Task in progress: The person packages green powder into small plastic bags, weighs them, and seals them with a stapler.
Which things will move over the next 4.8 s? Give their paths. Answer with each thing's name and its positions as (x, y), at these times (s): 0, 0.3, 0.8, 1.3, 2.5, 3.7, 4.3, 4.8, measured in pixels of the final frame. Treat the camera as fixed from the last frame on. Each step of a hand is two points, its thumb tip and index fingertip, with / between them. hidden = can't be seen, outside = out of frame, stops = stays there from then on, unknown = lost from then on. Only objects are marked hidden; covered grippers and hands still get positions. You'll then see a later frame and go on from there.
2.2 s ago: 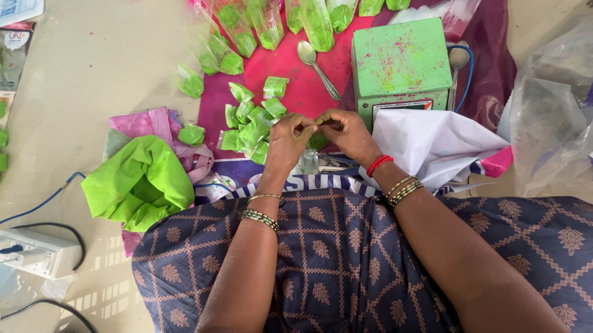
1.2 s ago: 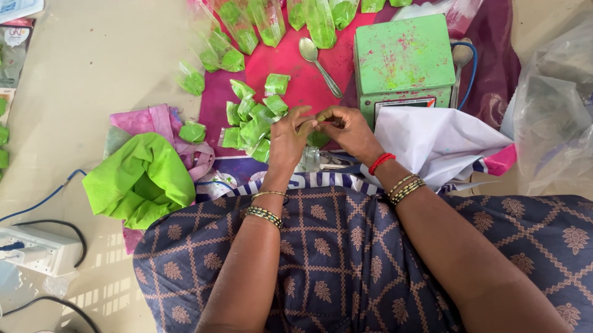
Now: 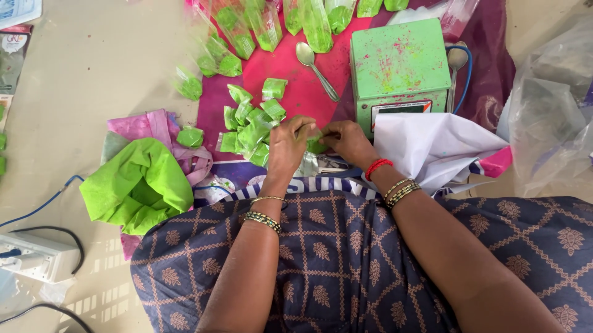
small clear plastic bag of green powder: (315, 142) (315, 140) (317, 139) (319, 139) (321, 131) (333, 121) (333, 119) (326, 120)
left hand: (312, 124)/(312, 120) (312, 124)/(312, 120) (316, 125)/(315, 122) (309, 123)/(298, 108) (311, 132)/(309, 129) (322, 117)/(318, 109) (330, 117)/(328, 113) (320, 113)/(320, 114)
right hand: (323, 142)/(323, 136) (321, 150)/(322, 136) (315, 142)/(319, 138) (321, 129)/(320, 129) (325, 118)/(322, 117) (346, 103)/(346, 97) (346, 95)/(347, 88) (341, 103)/(341, 92)

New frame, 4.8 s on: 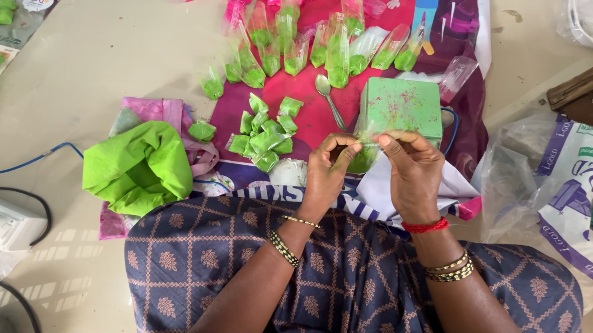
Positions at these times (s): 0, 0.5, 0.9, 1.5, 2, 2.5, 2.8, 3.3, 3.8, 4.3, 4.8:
small clear plastic bag of green powder: (365, 153) (368, 157) (368, 154) (367, 156) (368, 154) (366, 154) (363, 156) (385, 146) (386, 147) (385, 147) (381, 157)
left hand: (360, 146)/(357, 147) (364, 152)/(362, 148) (365, 147)/(362, 140) (364, 143)/(362, 139) (360, 141)/(361, 138) (352, 137)/(348, 119) (354, 137)/(344, 123) (371, 156)/(363, 145) (382, 169)/(372, 148) (382, 168)/(378, 151) (374, 156)/(376, 153)
right hand: (386, 142)/(388, 134) (383, 140)/(401, 130) (381, 142)/(396, 134) (379, 145)/(388, 130) (383, 144)/(391, 134) (382, 144)/(388, 136) (382, 145)/(387, 137) (420, 130)/(427, 126) (425, 129)/(429, 127) (421, 131)/(423, 128) (413, 136)/(417, 129)

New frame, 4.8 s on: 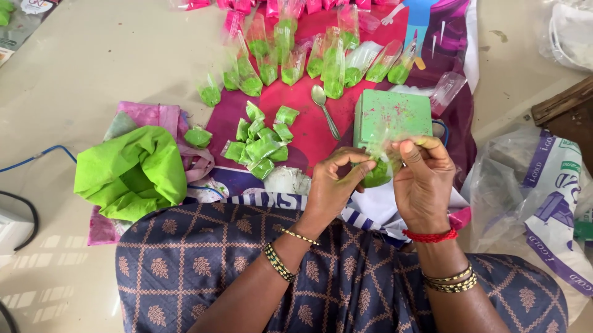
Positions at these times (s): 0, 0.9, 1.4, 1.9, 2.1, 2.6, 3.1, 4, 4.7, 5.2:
small clear plastic bag of green powder: (378, 166) (376, 158) (371, 157) (372, 157) (373, 157) (369, 160) (368, 165) (363, 170) (362, 174) (363, 179)
left hand: (372, 164)/(373, 161) (366, 161)/(366, 162) (360, 157)/(360, 157) (360, 156)/(360, 155) (362, 156)/(363, 151) (359, 151)/(360, 149) (360, 151)/(362, 150) (356, 152)/(358, 149) (355, 153)/(358, 150) (357, 157)/(363, 151)
right hand: (409, 146)/(413, 139) (404, 147)/(409, 137) (381, 158)/(387, 140) (382, 156)/(386, 143) (383, 156)/(387, 144) (378, 159)/(382, 148) (380, 159)/(379, 150) (373, 162)/(373, 159) (377, 161)/(377, 155) (380, 161)/(377, 153)

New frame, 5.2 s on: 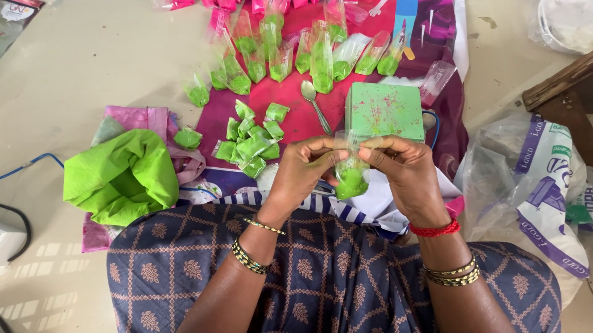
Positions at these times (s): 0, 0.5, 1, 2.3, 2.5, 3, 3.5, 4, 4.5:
small clear plastic bag of green powder: (350, 174) (352, 176) (357, 176) (352, 176) (354, 172) (356, 167) (377, 193) (407, 258) (430, 314)
left hand: (344, 152)/(350, 145) (338, 152)/(351, 145) (338, 156)/(353, 153) (337, 156)/(348, 159) (340, 160)/(351, 161) (343, 160)/(350, 155) (342, 166)/(362, 171) (398, 231)/(401, 230) (429, 293)/(431, 282)
right hand: (366, 155)/(363, 146) (371, 160)/(363, 153) (380, 160)/(365, 151) (365, 164)/(358, 152) (367, 161)/(364, 142) (370, 153)/(368, 144) (387, 168)/(385, 159) (435, 236)/(431, 219) (458, 303)/(459, 283)

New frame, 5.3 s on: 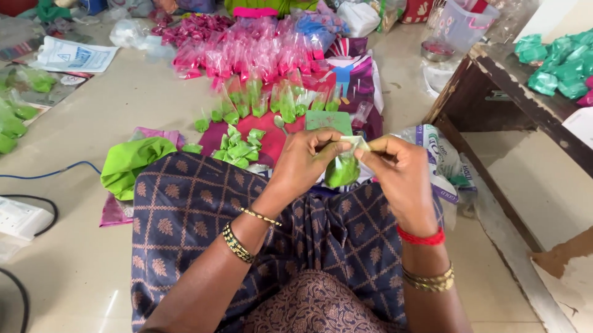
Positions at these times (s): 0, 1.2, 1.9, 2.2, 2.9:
small clear plastic bag of green powder: (344, 165) (338, 154) (320, 157) (319, 159) (331, 162)
left hand: (345, 145)/(348, 142) (336, 137)/(342, 135) (311, 137)/(318, 131) (310, 140)/(317, 134) (323, 143)/(330, 134)
right hand: (358, 152)/(361, 153) (354, 142)/(354, 139) (330, 137)/(326, 128) (330, 138)/(326, 129) (355, 147)/(353, 139)

